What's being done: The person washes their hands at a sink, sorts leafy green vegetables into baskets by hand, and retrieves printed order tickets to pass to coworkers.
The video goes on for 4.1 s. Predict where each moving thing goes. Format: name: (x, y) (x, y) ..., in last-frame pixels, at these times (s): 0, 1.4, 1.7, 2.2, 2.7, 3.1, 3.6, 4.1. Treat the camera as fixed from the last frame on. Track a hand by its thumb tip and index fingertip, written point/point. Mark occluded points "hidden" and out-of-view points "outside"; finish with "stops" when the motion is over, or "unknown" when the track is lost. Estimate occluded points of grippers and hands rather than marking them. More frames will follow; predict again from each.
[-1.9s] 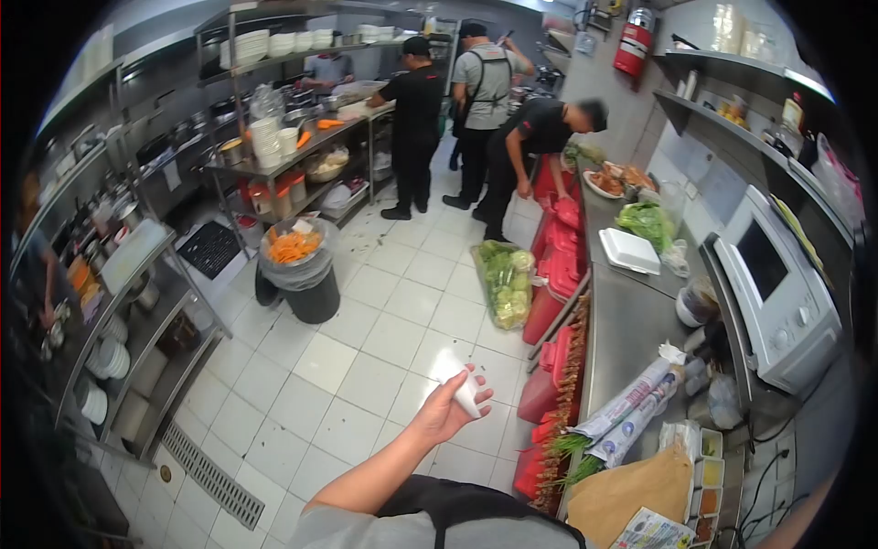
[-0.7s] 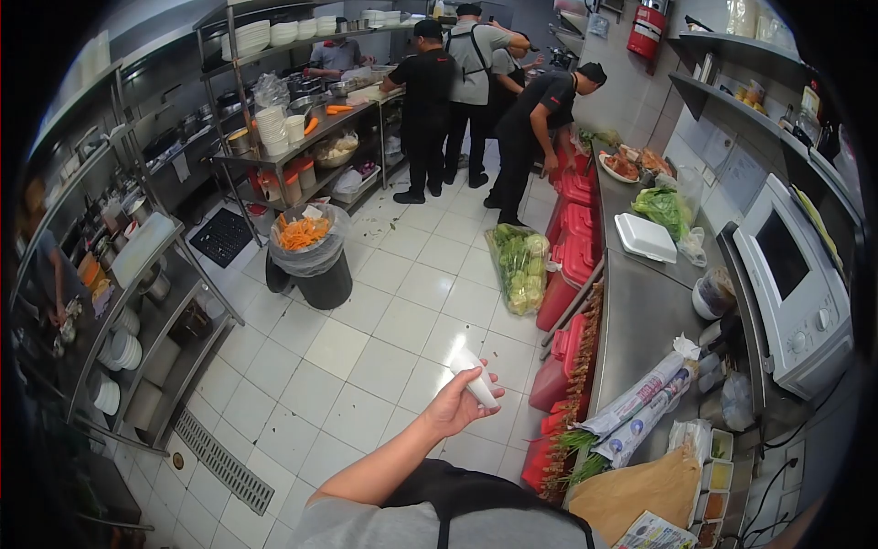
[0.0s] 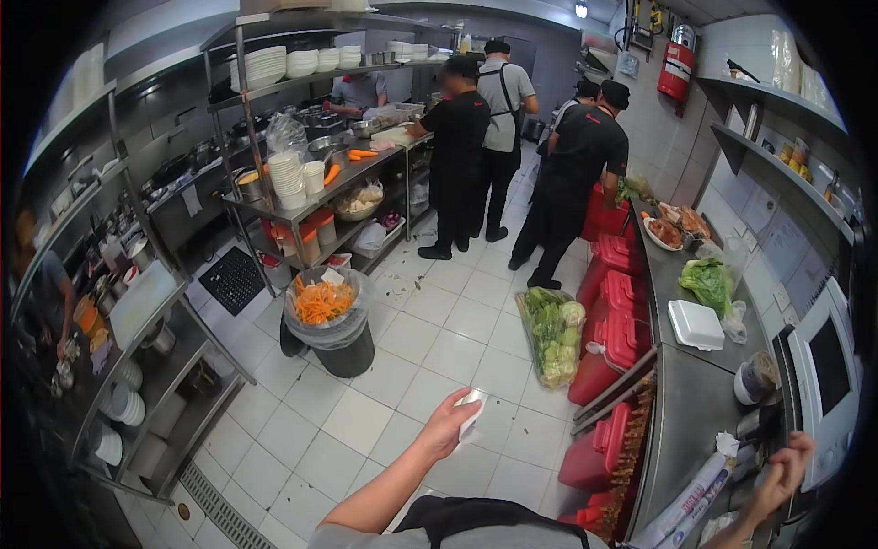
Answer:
white paper order ticket: (471, 414) (388, 271) (397, 221) (392, 151) (410, 103) (410, 73) stops
left hand: (476, 401)/(472, 387) (397, 263)/(389, 270) (402, 213)/(390, 214) (398, 144)/(392, 147) (410, 97)/(405, 99) (406, 75)/(407, 74) stops
right hand: (779, 468)/(779, 468) (539, 326)/(541, 330) (526, 283)/(527, 287) (498, 228)/(499, 233) (496, 225)/(498, 229) (495, 203)/(495, 206) (495, 194)/(495, 197) (481, 199)/(481, 203)

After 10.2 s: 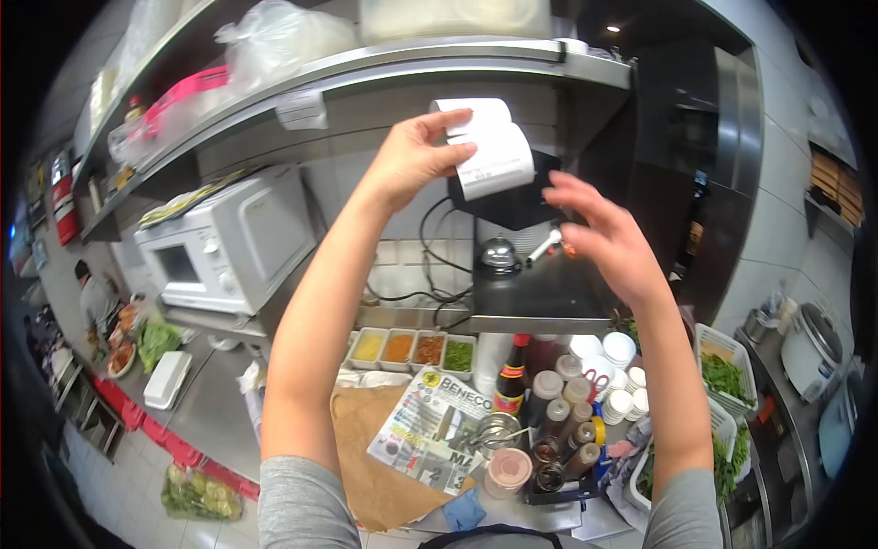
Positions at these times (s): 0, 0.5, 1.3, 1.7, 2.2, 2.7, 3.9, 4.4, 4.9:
white paper order ticket: (494, 162) (356, 102) (388, 113) (407, 95) hidden hidden hidden hidden hidden
white paper order ticket: (469, 115) (222, 259) (298, 349) (325, 429) (392, 515) outside hidden hidden hidden
left hand: (477, 146)/(471, 117) (219, 306)/(228, 265) (282, 400)/(293, 359) (306, 467)/(321, 436) unknown
right hand: (568, 243)/(550, 212) (364, 134)/(348, 112) (349, 136)/(350, 106) (372, 116)/(372, 90) unknown

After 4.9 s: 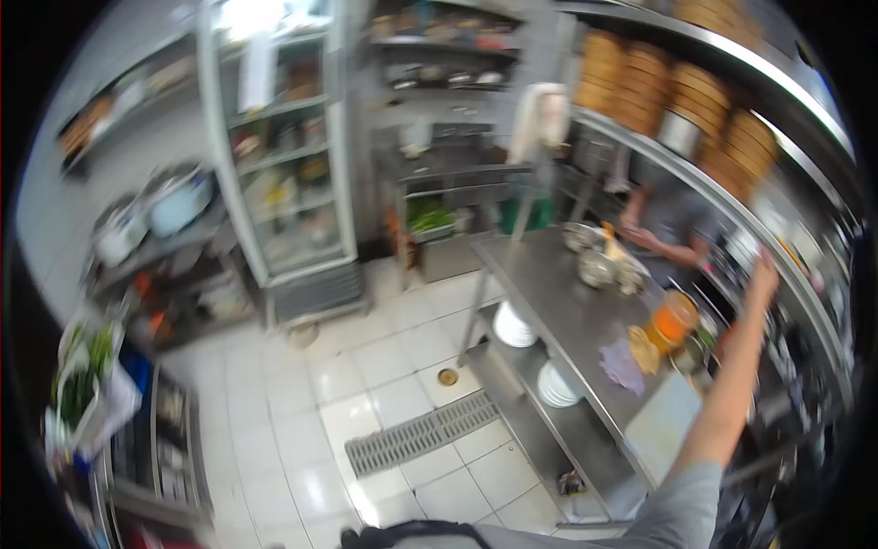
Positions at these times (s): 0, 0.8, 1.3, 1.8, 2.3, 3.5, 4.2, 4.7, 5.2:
left hand: (286, 544)/(285, 540) outside unknown
right hand: (759, 253)/(763, 246) (362, 499)/(353, 488) outside outside unknown

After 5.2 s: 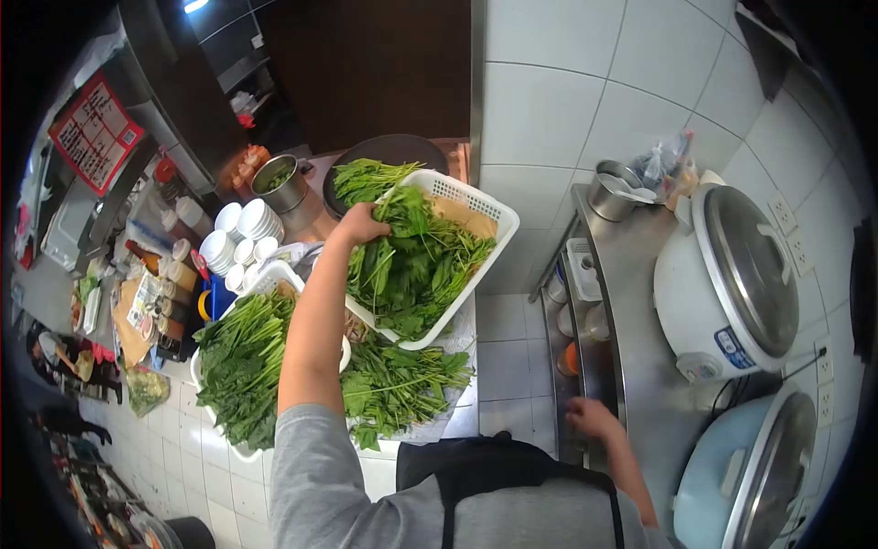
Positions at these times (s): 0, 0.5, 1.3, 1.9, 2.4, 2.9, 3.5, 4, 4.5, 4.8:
bunch of leafy greens: (407, 236) (382, 243) (374, 227) stops
green leaf with stem: hidden hidden hidden (373, 266) (372, 267) (387, 243) (386, 237) (390, 292) (341, 358) (362, 390)
left hand: (389, 235)/(383, 221) (363, 230)/(370, 231) (329, 279)/(311, 262) (390, 291)/(383, 286) (343, 267)/(345, 276) (379, 254)/(375, 250) (377, 250)/(364, 240) (336, 343)/(328, 337) (361, 333)/(353, 330) (400, 375)/(398, 394)
right hand: (567, 419)/(569, 406) (485, 276)/(475, 266) (410, 256)/(405, 251) (412, 230)/(406, 222) (413, 227)/(420, 242) (407, 217)/(413, 225) (404, 212)/(398, 221) (412, 280)/(408, 277) (390, 317)/(378, 315) (405, 255)/(397, 249)

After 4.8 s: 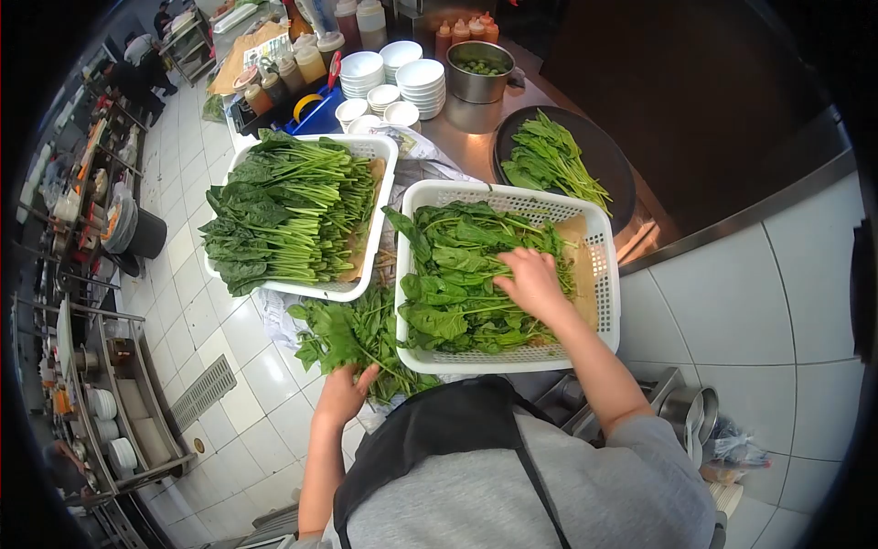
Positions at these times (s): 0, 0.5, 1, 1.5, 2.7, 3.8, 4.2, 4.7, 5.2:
bunch of leafy greens: (480, 254) (480, 254) (539, 219) (514, 239) (553, 231) (573, 198) (512, 225) (475, 241) (486, 241)
left hand: (373, 364)/(360, 367) (376, 357)/(361, 349) (379, 361)/(367, 350) (378, 365)/(366, 351) (378, 369)/(367, 354) (383, 369)/(373, 352) (465, 324)/(462, 288) (414, 249)/(417, 243) (354, 258)/(354, 248)
right hand: (499, 276)/(500, 261) (502, 315)/(489, 255) (550, 238)/(535, 206) (535, 274)/(543, 263) (589, 246)/(574, 246) (626, 227)/(616, 232) (584, 242)/(569, 237) (551, 270)/(539, 262) (563, 258)/(547, 254)

